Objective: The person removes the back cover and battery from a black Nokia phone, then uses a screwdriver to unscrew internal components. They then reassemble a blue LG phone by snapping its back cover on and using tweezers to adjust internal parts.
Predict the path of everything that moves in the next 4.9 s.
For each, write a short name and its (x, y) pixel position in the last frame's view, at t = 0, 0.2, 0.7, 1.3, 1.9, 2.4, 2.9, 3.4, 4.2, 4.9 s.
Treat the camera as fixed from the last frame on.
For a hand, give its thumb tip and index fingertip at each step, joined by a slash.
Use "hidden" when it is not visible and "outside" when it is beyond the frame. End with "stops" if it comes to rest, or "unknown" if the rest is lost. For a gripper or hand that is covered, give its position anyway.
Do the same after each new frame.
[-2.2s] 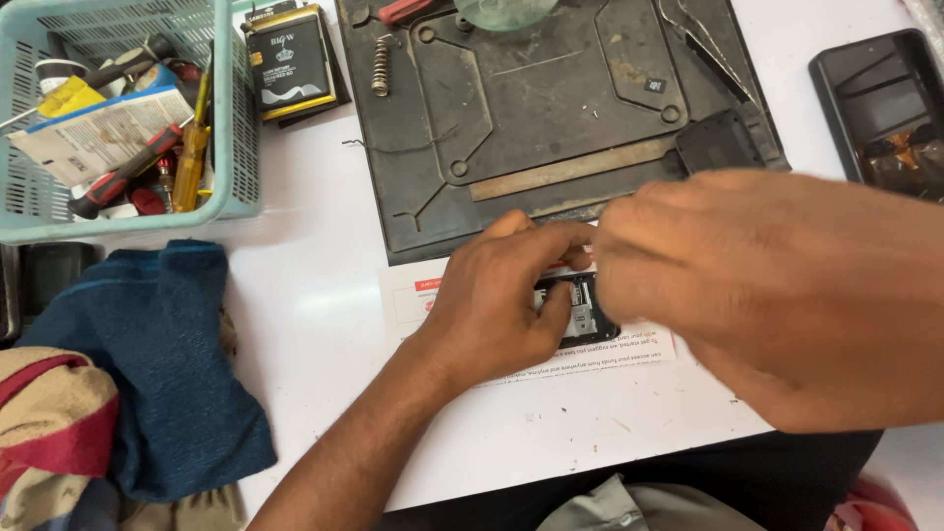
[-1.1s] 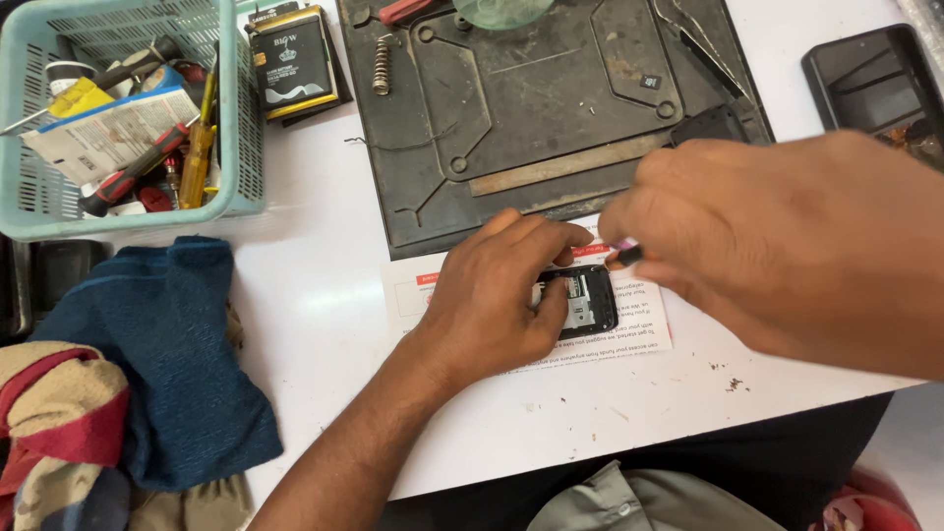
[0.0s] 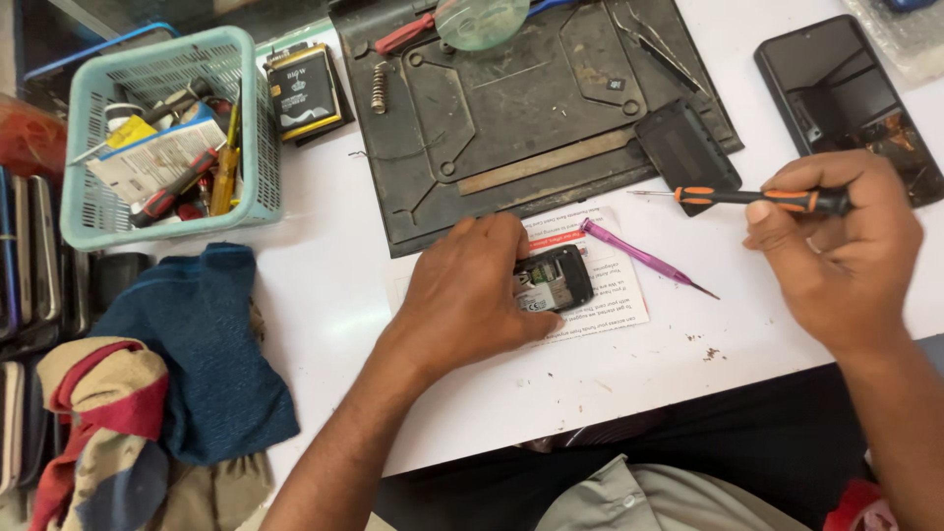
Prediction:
small black Nokia phone: (540, 282) (522, 266) (499, 259) (524, 289) (538, 280) (545, 278) (547, 278) (562, 282) (568, 286) (580, 277)
black and orange screwdriver: (745, 196) (736, 199) (719, 211) (750, 216) (693, 267) (657, 264) (633, 274) (616, 272) stops
left hand: (548, 321)/(517, 253) (528, 288)/(508, 253) (486, 296)/(506, 277) (523, 275)/(517, 249) (555, 314)/(544, 240) (565, 311)/(551, 243) (565, 309)/(554, 243) (600, 304)/(603, 238) (641, 300)/(638, 269) (656, 298)/(631, 253)
right hand: (755, 202)/(787, 186) (749, 206)/(778, 192) (729, 214)/(758, 202) (770, 208)/(797, 202) (694, 281)/(730, 233) (650, 316)/(704, 247) (649, 310)/(653, 249) (624, 317)/(648, 243) (705, 291)/(649, 289) (636, 299)/(630, 259)

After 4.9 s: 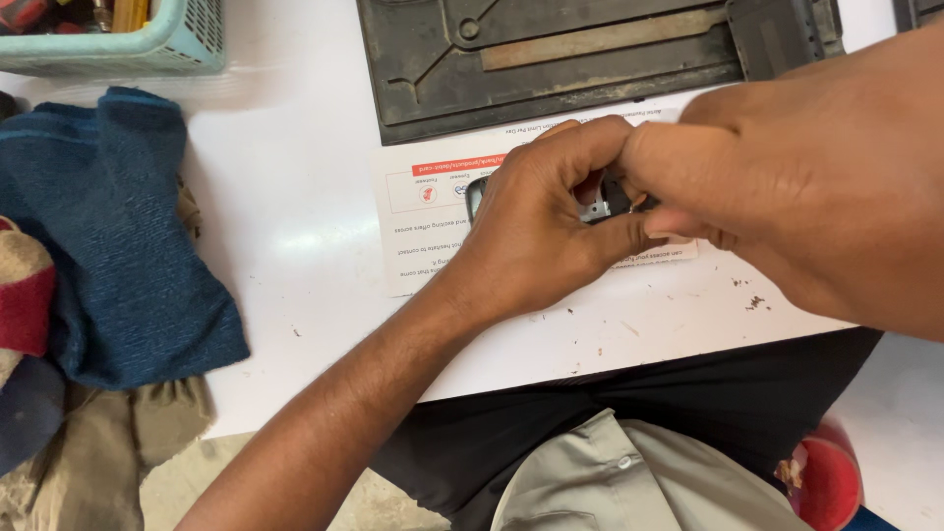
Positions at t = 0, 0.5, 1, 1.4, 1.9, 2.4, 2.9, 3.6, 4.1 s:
small black Nokia phone: (590, 205) (573, 205) (570, 202) (570, 200) (568, 205) (566, 201) (563, 202) (561, 200) (556, 199)
black and orange screwdriver: (643, 201) (659, 190) (661, 194) (663, 197) (665, 202) (660, 200) (651, 207) (648, 199) (663, 195)
left hand: (674, 237)/(654, 183) (652, 218)/(668, 190) (629, 229)/(657, 173) (611, 220)/(654, 165) (597, 225)/(655, 173) (592, 221)/(655, 163) (596, 220)/(657, 155) (594, 218)/(654, 161) (595, 223)/(641, 167)
right hand: (658, 236)/(658, 188) (732, 217)/(681, 200) (778, 203)/(691, 218) (696, 203)/(670, 174) (713, 213)/(650, 182) (691, 208)/(673, 177) (735, 206)/(681, 206) (694, 213)/(663, 151) (692, 215)/(653, 181)

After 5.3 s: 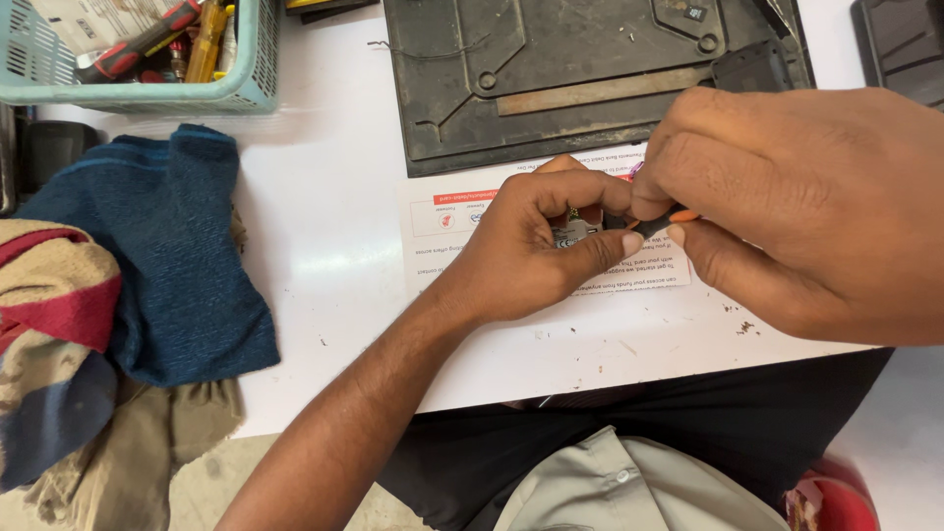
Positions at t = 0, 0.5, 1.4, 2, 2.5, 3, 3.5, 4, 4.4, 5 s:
small black Nokia phone: (569, 230) (586, 237) (600, 230) (624, 219) (635, 220) (616, 216) (619, 207) (623, 204) (631, 208) (602, 220)
black and orange screwdriver: (661, 223) hidden hidden hidden hidden hidden (766, 177) (750, 181) (742, 200) (724, 201)
left hand: (639, 249)/(648, 220) (660, 257)/(669, 229) (667, 249)/(681, 232) (703, 235)/(722, 207) (715, 247)/(700, 232) (695, 235)/(685, 215) (695, 229)/(713, 204) (622, 213)/(693, 151) (622, 193)/(695, 123) (594, 170)/(644, 109)
right hand: (683, 234)/(653, 207) (693, 176)/(711, 178) (715, 193)/(770, 230) (837, 209)/(806, 234) (775, 279)/(861, 263) (772, 221)/(808, 201) (789, 169)/(866, 153) (792, 202)/(793, 151) (769, 217)/(792, 161) (753, 220)/(734, 126)

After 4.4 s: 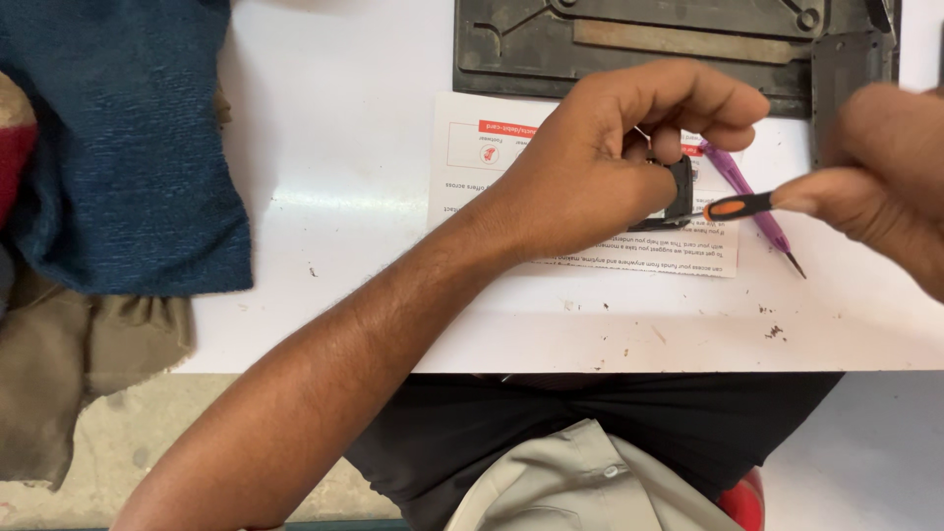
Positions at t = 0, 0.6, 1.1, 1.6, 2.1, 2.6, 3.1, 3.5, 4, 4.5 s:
small black Nokia phone: (656, 189) (625, 196) (625, 193) (572, 209) (583, 207) (582, 202) (580, 200) (581, 201) (583, 204) (607, 200)
black and orange screwdriver: (752, 204) (743, 200) (693, 215) (677, 220) (659, 225) (662, 221) (662, 224) (663, 220) (700, 209) (782, 111)
left hand: (649, 171)/(751, 109) (627, 140)/(704, 81) (608, 175)/(684, 104) (561, 233)/(632, 200) (570, 216)/(635, 178) (567, 210)/(630, 173) (567, 210)/(627, 175) (569, 211)/(629, 175) (574, 216)/(629, 182) (603, 244)/(607, 233)
right hand: (777, 225)/(810, 173) (767, 224)/(774, 124) (717, 238)/(723, 159) (632, 294)/(654, 198) (687, 272)/(708, 203) (682, 257)/(688, 192) (707, 259)/(689, 203) (693, 262)/(677, 175) (714, 246)/(715, 171) (786, 102)/(825, 87)

